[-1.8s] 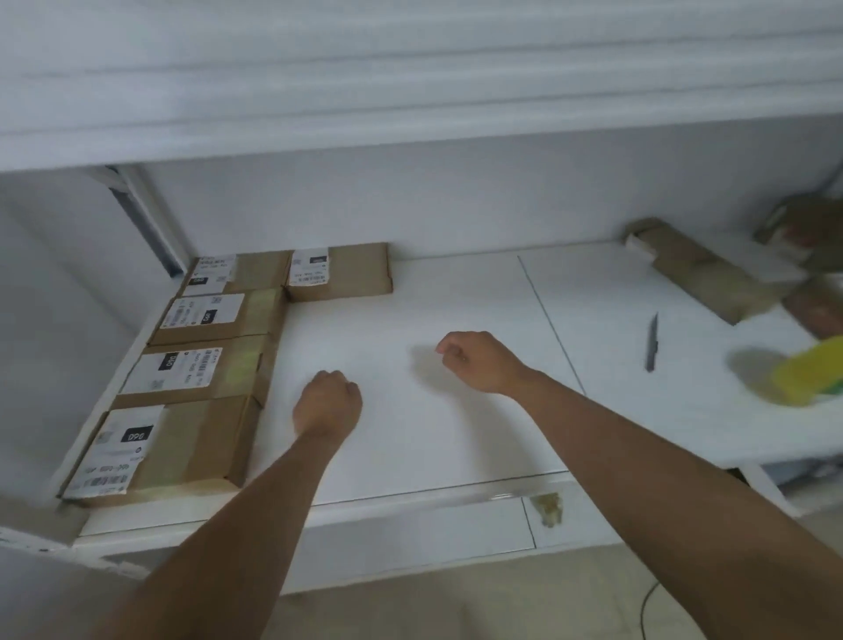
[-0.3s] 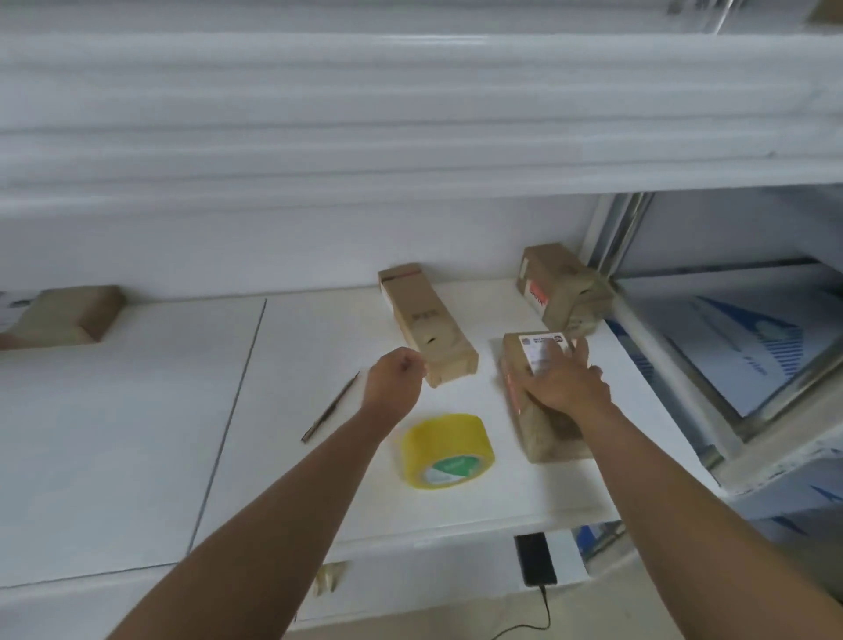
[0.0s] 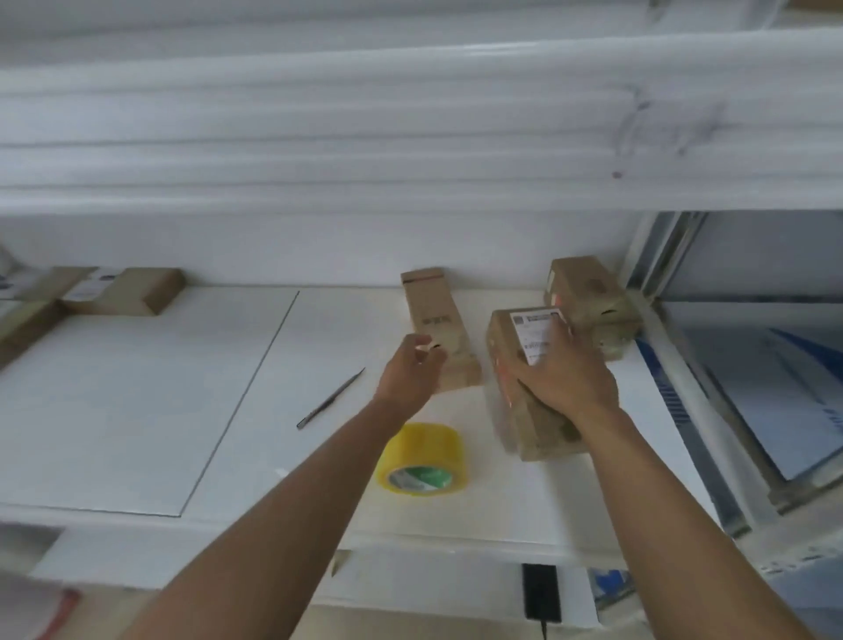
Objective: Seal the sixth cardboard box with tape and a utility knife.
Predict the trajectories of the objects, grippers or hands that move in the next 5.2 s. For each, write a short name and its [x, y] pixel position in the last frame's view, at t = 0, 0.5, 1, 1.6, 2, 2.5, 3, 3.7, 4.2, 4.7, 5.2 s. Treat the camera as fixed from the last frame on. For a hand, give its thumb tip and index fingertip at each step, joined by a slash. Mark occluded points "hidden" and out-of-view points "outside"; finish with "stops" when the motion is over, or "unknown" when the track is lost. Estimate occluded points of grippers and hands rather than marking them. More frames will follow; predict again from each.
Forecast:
cardboard box with white shipping label: [535, 383] [317, 368] [216, 397] [233, 364] [243, 383] [299, 359] [308, 360] stops
yellow roll of packing tape: [421, 459] [421, 459] [421, 459] [421, 459] [421, 459] [421, 459] [421, 459] [420, 464] [404, 467] stops
slim metal utility knife: [331, 399] [331, 399] [331, 399] [331, 399] [324, 410] [397, 406] [386, 405] [390, 391] stops
left hand: [442, 347]/[434, 339] [277, 325]/[276, 313] [195, 409]/[172, 382] [226, 385]/[218, 363] [200, 397]/[217, 392] [308, 386]/[299, 367] [308, 397]/[309, 371] [349, 479]/[340, 449] [336, 476]/[327, 470] [299, 473]/[304, 473] [292, 475]/[297, 482]
right hand: [499, 351]/[551, 318] [324, 329]/[332, 303] [240, 364]/[282, 358] [267, 352]/[268, 362] [343, 395]/[338, 394] [400, 382]/[396, 384] [362, 378]/[391, 385] [359, 446]/[401, 437] [381, 440]/[397, 449] [355, 446]/[396, 450] [359, 446]/[401, 442]

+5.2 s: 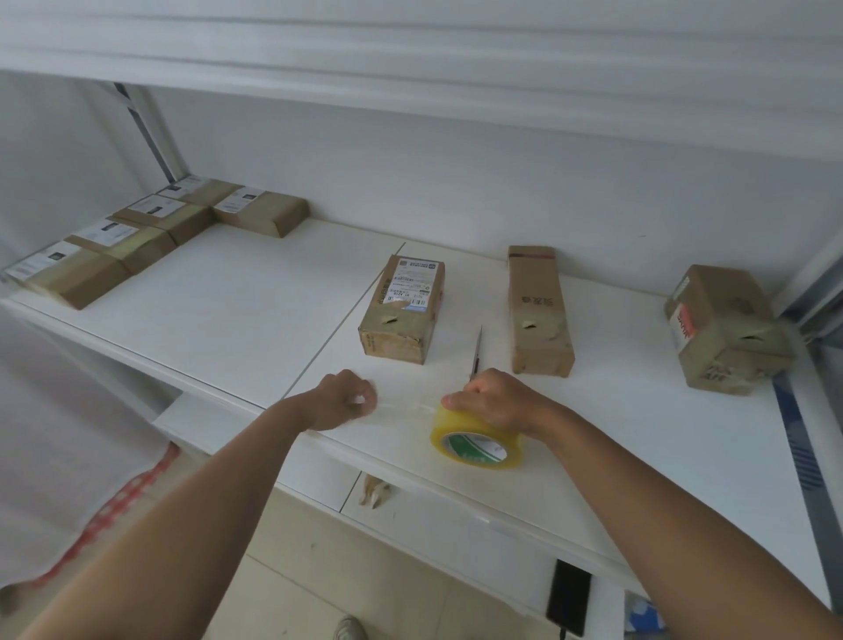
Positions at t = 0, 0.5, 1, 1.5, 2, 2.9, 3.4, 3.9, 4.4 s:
yellow roll of packing tape: [476, 434] [472, 433] [482, 434] [575, 442] [588, 439] stops
slim metal utility knife: [477, 355] [477, 355] [477, 355] [477, 355] [477, 355] [480, 293] [497, 301] [491, 341] [493, 348]
left hand: [369, 408]/[372, 415] [354, 399]/[360, 401] [329, 372]/[349, 382] [394, 387]/[409, 382] [419, 401]/[441, 390] [426, 401]/[434, 399] [430, 398]/[435, 395] [425, 400]/[431, 396] [429, 390]/[434, 395]
right hand: [439, 399]/[479, 408] [438, 399]/[475, 409] [451, 399]/[488, 411] [535, 398]/[554, 424] [540, 349]/[551, 364] [473, 307]/[467, 298] [495, 285]/[491, 301] [481, 336]/[478, 349] [486, 341]/[482, 356]

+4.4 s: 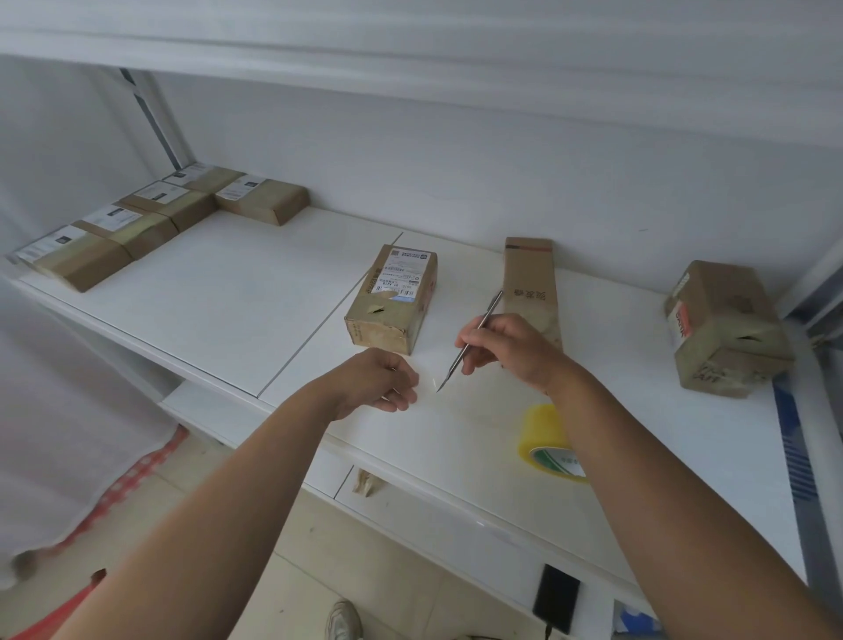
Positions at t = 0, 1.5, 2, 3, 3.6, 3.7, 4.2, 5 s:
slim metal utility knife: [470, 340] [466, 336] [439, 361] stops
left hand: [409, 381]/[414, 386] [403, 375]/[405, 381] [404, 377]/[402, 379] [385, 350]/[386, 348] [384, 349]/[386, 348] [382, 351]/[385, 348] [393, 351]/[386, 347] [404, 336]/[385, 297]
right hand: [465, 333]/[459, 348] [460, 359]/[458, 326] [430, 356]/[437, 379] [440, 415]/[444, 417] [439, 423]/[447, 409] [440, 424]/[453, 410] [403, 329]/[411, 353] [436, 306]/[435, 309]

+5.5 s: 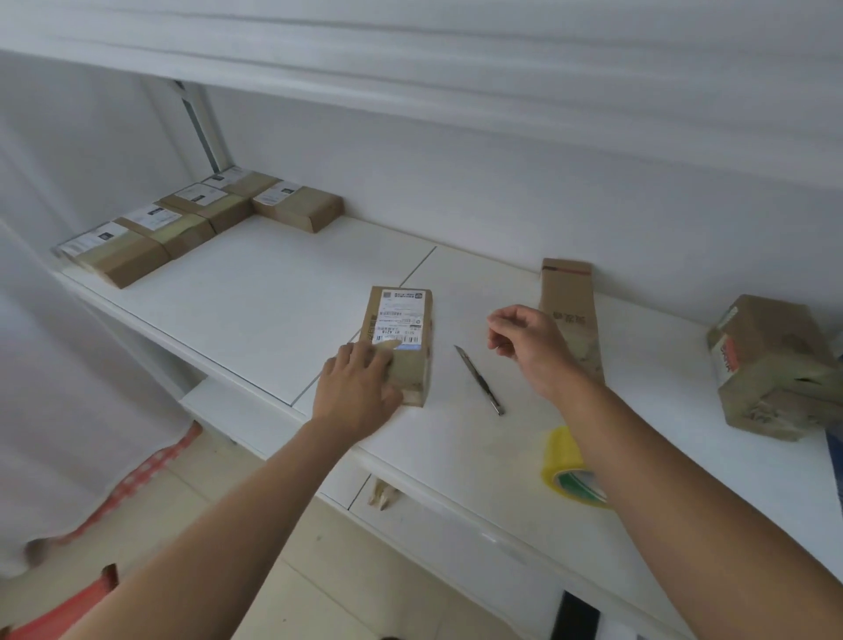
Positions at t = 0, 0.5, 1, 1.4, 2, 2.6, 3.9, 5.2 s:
cardboard box with white shipping label: [396, 343] [386, 354] [387, 361] [386, 360] [388, 361] [390, 361] [396, 360] [402, 356]
left hand: [393, 386]/[386, 358] [374, 418]/[376, 381] [371, 423]/[376, 379] [358, 364]/[351, 351] [345, 390]/[353, 365] [341, 390]/[353, 364] [375, 430]/[377, 383] [373, 431]/[379, 381]
right hand: [489, 323]/[488, 325] [410, 346]/[406, 348] [398, 364]/[393, 365] [395, 369]/[393, 369] [392, 369]/[391, 360] [389, 372]/[385, 363] [394, 370]/[397, 356] [383, 429]/[395, 389]

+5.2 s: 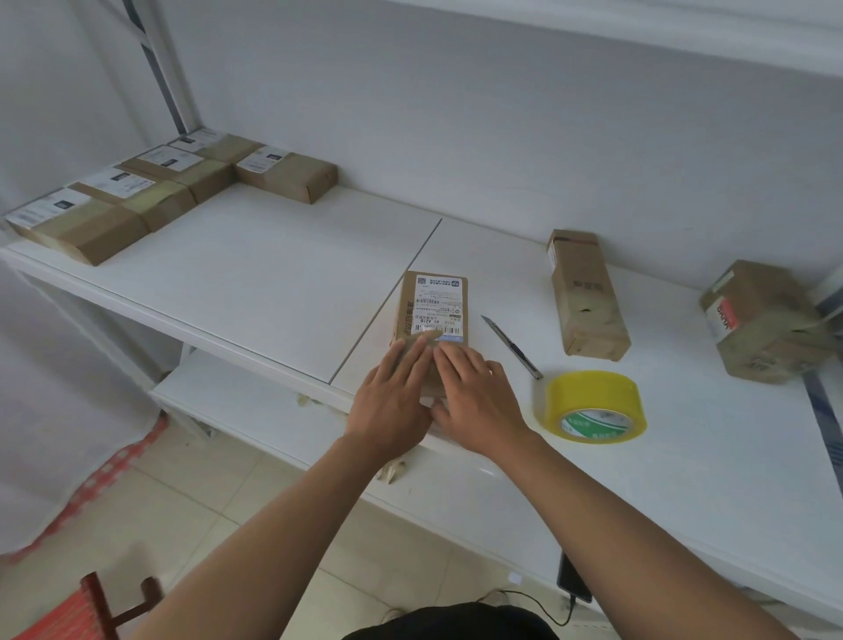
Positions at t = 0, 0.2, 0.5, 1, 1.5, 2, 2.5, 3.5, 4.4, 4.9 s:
yellow roll of packing tape: [594, 406] [594, 406] [594, 406] [594, 406] [609, 407] [593, 411] [623, 417] [608, 417] [605, 385] [573, 351]
left hand: [427, 402]/[423, 353] [426, 394]/[419, 346] [418, 397]/[415, 343] [413, 410]/[427, 350] [418, 401]/[442, 351] [504, 431]/[512, 421] [518, 412]/[523, 398] [513, 408]/[526, 400] [503, 361]/[508, 350] [430, 305]/[440, 315]
right hand: [437, 399]/[440, 360] [431, 401]/[437, 354] [429, 403]/[432, 350] [441, 418]/[440, 359] [517, 355]/[526, 353] [573, 371]/[608, 395] [607, 377]/[643, 397] [588, 376]/[638, 392] [603, 345]/[640, 373] [538, 312]/[583, 330]

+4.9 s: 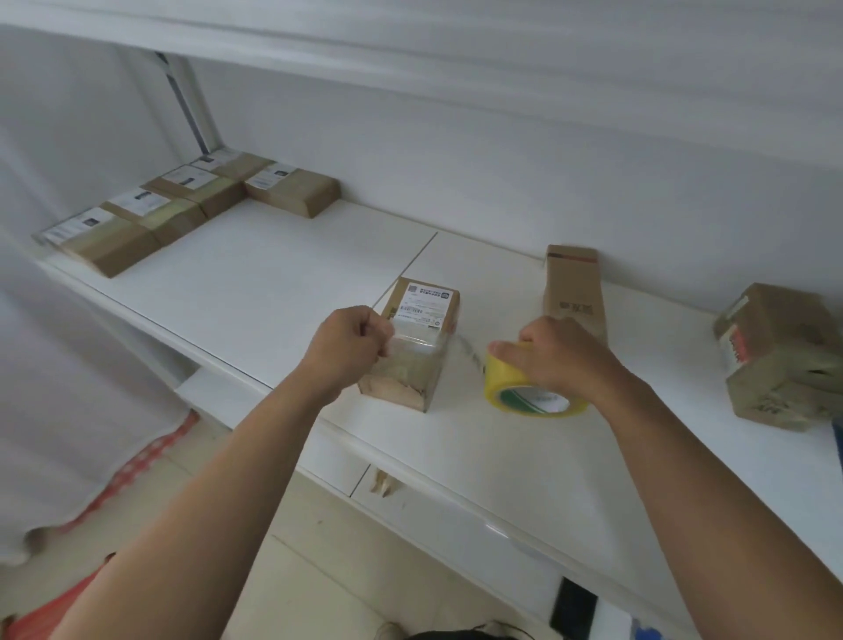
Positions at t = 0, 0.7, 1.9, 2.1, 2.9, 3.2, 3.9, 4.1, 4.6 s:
cardboard box with white shipping label: [412, 343] [412, 343] [412, 343] [412, 343] [412, 343] [412, 343] [405, 337] [396, 328] [377, 320]
yellow roll of packing tape: [533, 383] [493, 377] [487, 386] [488, 387] [486, 390] [488, 390] [482, 380] [460, 365] [419, 335]
left hand: [377, 329]/[386, 339] [364, 329]/[361, 344] [359, 340]/[357, 349] [361, 344]/[359, 352] [373, 392]/[382, 362] [404, 412]/[413, 353] [431, 384]/[419, 346] [414, 371]/[399, 334] [381, 358]/[364, 323]
right hand: [489, 341]/[537, 363] [451, 341]/[480, 346] [446, 353]/[476, 357] [447, 355]/[476, 360] [447, 358]/[475, 364] [449, 358]/[478, 361] [440, 344]/[471, 350] [422, 334]/[450, 340] [407, 347]/[418, 302]

